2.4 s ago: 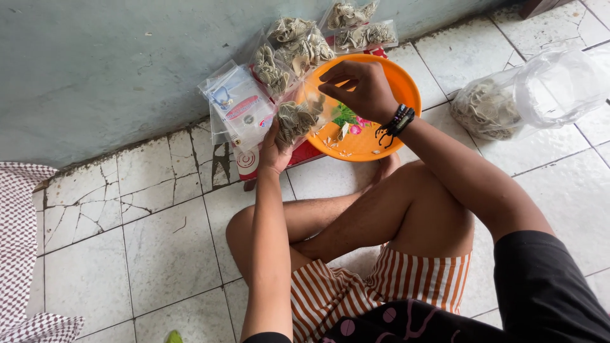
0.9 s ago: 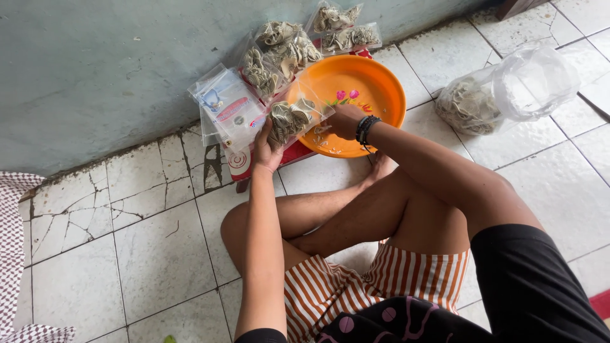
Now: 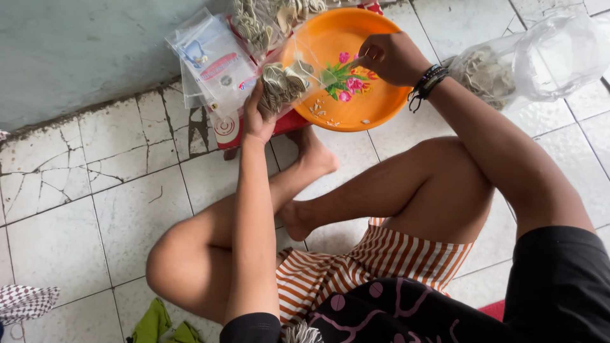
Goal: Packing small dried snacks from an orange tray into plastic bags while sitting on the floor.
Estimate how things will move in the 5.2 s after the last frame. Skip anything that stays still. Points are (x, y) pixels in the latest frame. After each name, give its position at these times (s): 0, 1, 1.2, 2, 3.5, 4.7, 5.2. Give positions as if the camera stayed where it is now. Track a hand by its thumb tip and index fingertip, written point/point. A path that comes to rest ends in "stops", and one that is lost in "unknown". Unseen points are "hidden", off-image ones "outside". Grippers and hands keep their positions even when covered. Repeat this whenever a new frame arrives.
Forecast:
grey-green spiral snack chip: (356, 63) (327, 62) (320, 50) hidden hidden hidden hidden
right hand: (362, 63)/(365, 56) (339, 54)/(338, 50) (334, 43)/(331, 38) (384, 18)/outside (393, 53)/(404, 24) (319, 83)/(323, 76) (455, 30)/(459, 24)

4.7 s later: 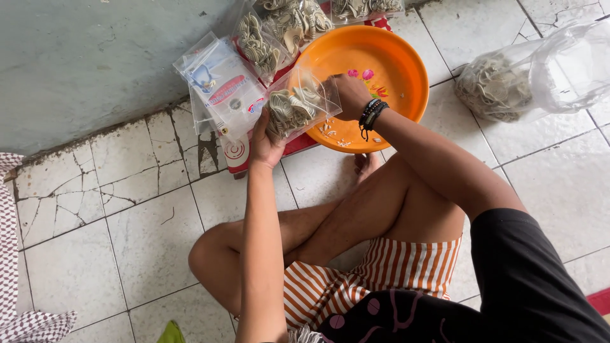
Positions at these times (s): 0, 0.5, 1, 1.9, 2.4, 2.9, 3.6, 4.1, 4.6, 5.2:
grey-green spiral snack chip: hidden hidden hidden hidden hidden hidden hidden hidden (340, 46) (311, 88)
left hand: (264, 109)/(276, 102) (268, 110)/(281, 99) (272, 102)/(284, 99) (269, 105)/(281, 99) (275, 106)/(290, 97) (268, 102)/(280, 97) stops
right hand: (328, 103)/(332, 96) (471, 57)/(475, 53) (455, 168)/(479, 158) (478, 179)/(536, 163) (493, 112)/(541, 92) (320, 107)/(318, 86) (319, 102)/(321, 93) (320, 96)/(317, 89) (349, 40)/(355, 23) (326, 82)/(319, 74)

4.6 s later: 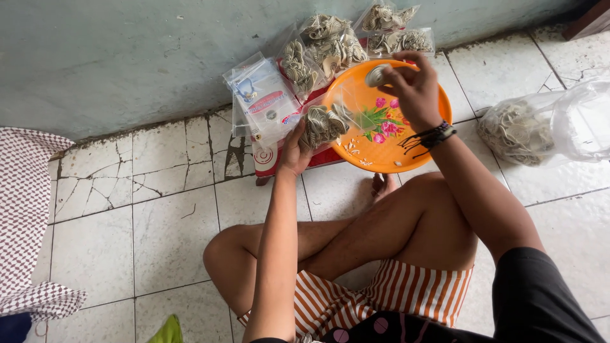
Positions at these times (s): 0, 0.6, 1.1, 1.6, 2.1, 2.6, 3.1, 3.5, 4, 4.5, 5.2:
small clear plastic bag of dried snacks: (327, 123) (328, 124) (327, 124) (326, 127) (325, 129) (322, 125) (322, 126) (319, 124) (319, 127) (331, 111) (328, 117)
grey-green spiral snack chip: (377, 75) (348, 109) (346, 113) hidden hidden hidden hidden hidden hidden hidden hidden
left hand: (301, 122)/(317, 114) (304, 119)/(313, 114) (305, 121)/(313, 116) (306, 122)/(315, 118) (305, 125)/(316, 121) (304, 121)/(314, 117) (307, 125)/(314, 117) (307, 125)/(314, 116) (305, 123)/(313, 117) (307, 170)/(296, 172) (363, 184)/(336, 162)
right hand: (387, 71)/(394, 56) (363, 104)/(356, 97) (364, 98)/(360, 96) (338, 136)/(334, 116) (340, 136)/(332, 128) (348, 126)/(348, 118) (342, 130)/(339, 121) (341, 131)/(336, 127) (343, 129)/(339, 123) (361, 101)/(356, 98) (356, 113)/(349, 104)

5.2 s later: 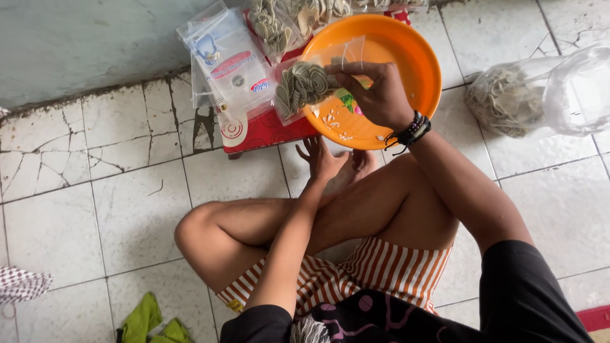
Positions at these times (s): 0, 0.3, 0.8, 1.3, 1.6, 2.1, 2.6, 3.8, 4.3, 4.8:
small clear plastic bag of dried snacks: (307, 85) (309, 86) (301, 88) (295, 101) stops
left hand: (347, 153)/(319, 131) (332, 169)/(324, 157) (304, 134)/(284, 109) (300, 113)/(276, 83) (302, 115)/(274, 87) stops
right hand: (339, 79)/(331, 69) (339, 81)/(332, 70) (331, 86)/(320, 76) (319, 107)/(310, 93) (321, 104)/(318, 94) (342, 57)/(345, 54) (336, 86)/(340, 75) (327, 111)/(319, 94) (323, 104)/(321, 95) (340, 78)/(345, 64)

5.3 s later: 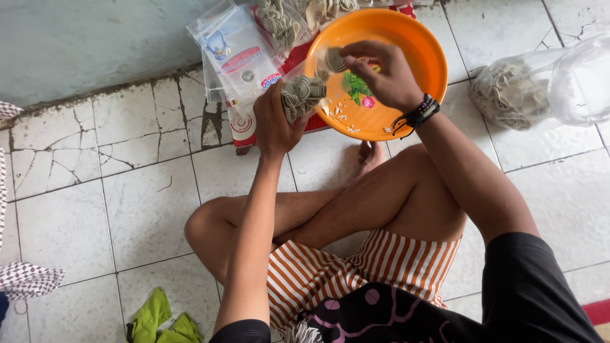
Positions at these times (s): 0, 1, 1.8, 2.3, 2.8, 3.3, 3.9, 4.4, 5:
left hand: (316, 110)/(281, 81) (310, 109)/(283, 79) (302, 107)/(278, 79) (301, 110)/(278, 80) (303, 109)/(282, 80) (302, 113)/(278, 82) stops
right hand: (347, 62)/(341, 52) (315, 88)/(313, 90) (356, 70)/(361, 61) (349, 98)/(341, 89) (345, 99)/(339, 92) (339, 97)/(339, 91) (338, 96)/(339, 92) (336, 99)/(343, 93) (337, 100)/(341, 98)

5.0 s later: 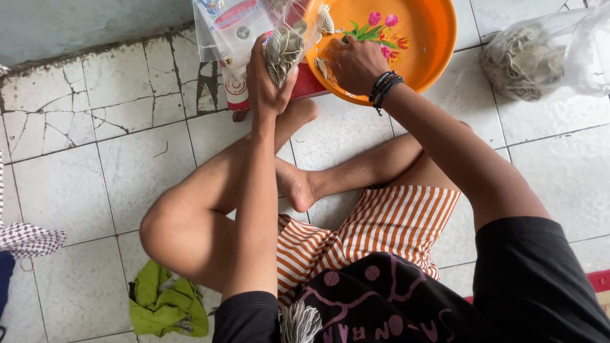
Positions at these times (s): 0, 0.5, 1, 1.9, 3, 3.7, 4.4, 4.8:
right hand: (330, 58)/(334, 56) (330, 61)/(330, 53) (330, 61)/(339, 56) (327, 61)/(337, 55) (332, 65)/(341, 56) (335, 81)/(332, 70) (327, 74)/(320, 68) (333, 71)/(323, 65)

